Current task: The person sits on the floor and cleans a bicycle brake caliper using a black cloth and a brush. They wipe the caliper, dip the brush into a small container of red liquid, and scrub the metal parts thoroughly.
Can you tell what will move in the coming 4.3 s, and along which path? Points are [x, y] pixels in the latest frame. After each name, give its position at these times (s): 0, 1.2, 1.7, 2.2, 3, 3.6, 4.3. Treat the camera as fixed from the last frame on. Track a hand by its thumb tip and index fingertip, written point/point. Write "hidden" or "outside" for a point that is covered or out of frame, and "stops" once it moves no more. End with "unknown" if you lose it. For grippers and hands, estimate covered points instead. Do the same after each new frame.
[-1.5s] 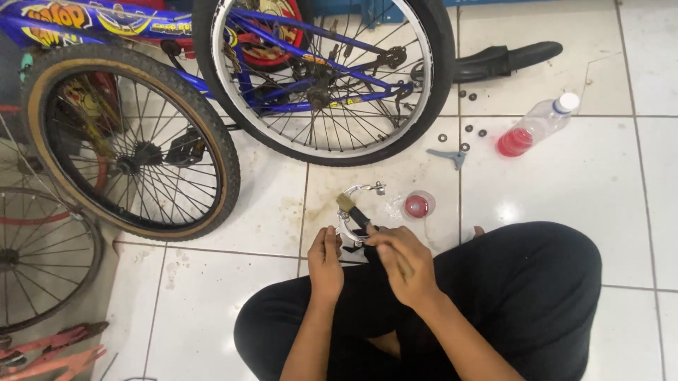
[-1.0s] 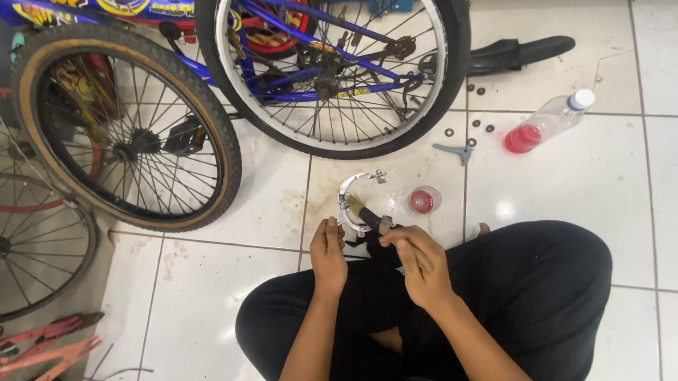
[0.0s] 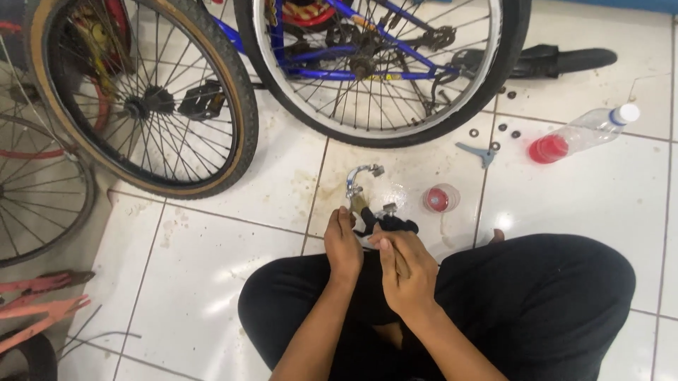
silver brake caliper: [356, 192] [348, 197] [344, 195] [362, 201] [366, 205] [350, 204] [365, 200]
wooden-handled brush: [376, 226] [410, 237] [402, 238] [421, 245] [402, 215] [409, 202] [408, 209]
left hand: [342, 212]/[356, 220] [330, 211]/[342, 220] [329, 207]/[346, 218] [356, 213]/[348, 220] [349, 212]/[340, 211] [337, 206]/[330, 209] [346, 199]/[340, 204]
right hand: [382, 240]/[376, 239] [420, 260]/[404, 256] [411, 261]/[400, 251] [431, 279]/[418, 259] [400, 227]/[399, 220] [422, 195]/[410, 210] [418, 200]/[410, 217]

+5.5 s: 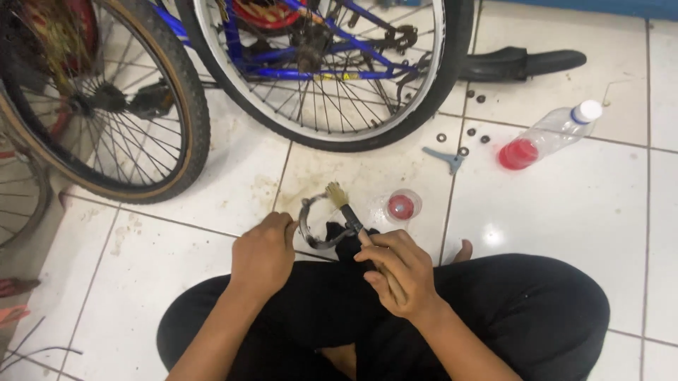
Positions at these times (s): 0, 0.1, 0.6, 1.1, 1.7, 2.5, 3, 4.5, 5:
silver brake caliper: [312, 225] [318, 234] [331, 217] [326, 221] [322, 219] [324, 210] [325, 211] [310, 203] [319, 211]
wooden-handled brush: [361, 235] [357, 236] [347, 245] [370, 221] [375, 224] [433, 183] [426, 184] [420, 186] [420, 186]
black cloth: [349, 246] [349, 246] [349, 246] [349, 246] [349, 246] [349, 246] [349, 246] [364, 225] [337, 229]
left hand: [293, 226]/[288, 230] [299, 230]/[294, 232] [309, 224]/[309, 232] [308, 224]/[307, 234] [305, 223]/[302, 232] [302, 218]/[298, 225] [306, 218]/[301, 223] [279, 212]/[289, 222] [307, 227]/[321, 240]
right hand: [361, 271]/[357, 255] [355, 264]/[350, 253] [345, 270]/[343, 259] [368, 244]/[359, 238] [370, 244]/[364, 240] [411, 187]/[428, 189] [412, 184]/[418, 188] [354, 238]/[371, 212] [332, 249]/[333, 221]

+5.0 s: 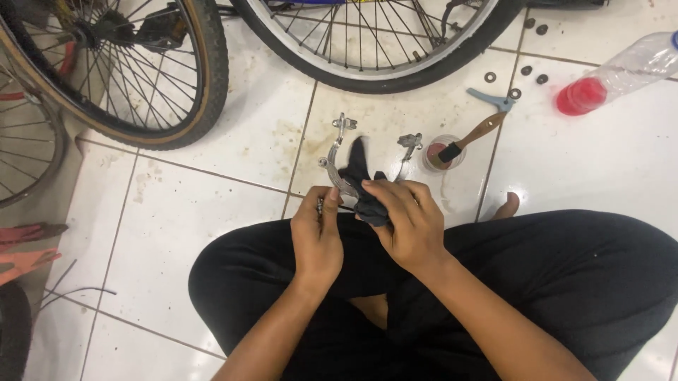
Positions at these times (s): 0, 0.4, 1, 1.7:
silver brake caliper: [344, 169] [346, 174] [335, 176] [331, 171]
black cloth: [367, 190] [397, 165] [371, 198] [359, 209]
left hand: [331, 187]/[346, 202] [317, 187]/[334, 205] [310, 192]/[325, 209] [303, 191]/[314, 198]
right hand: [360, 212]/[362, 181] [417, 170]/[390, 158] [383, 219]/[370, 187] [403, 194]/[367, 177]

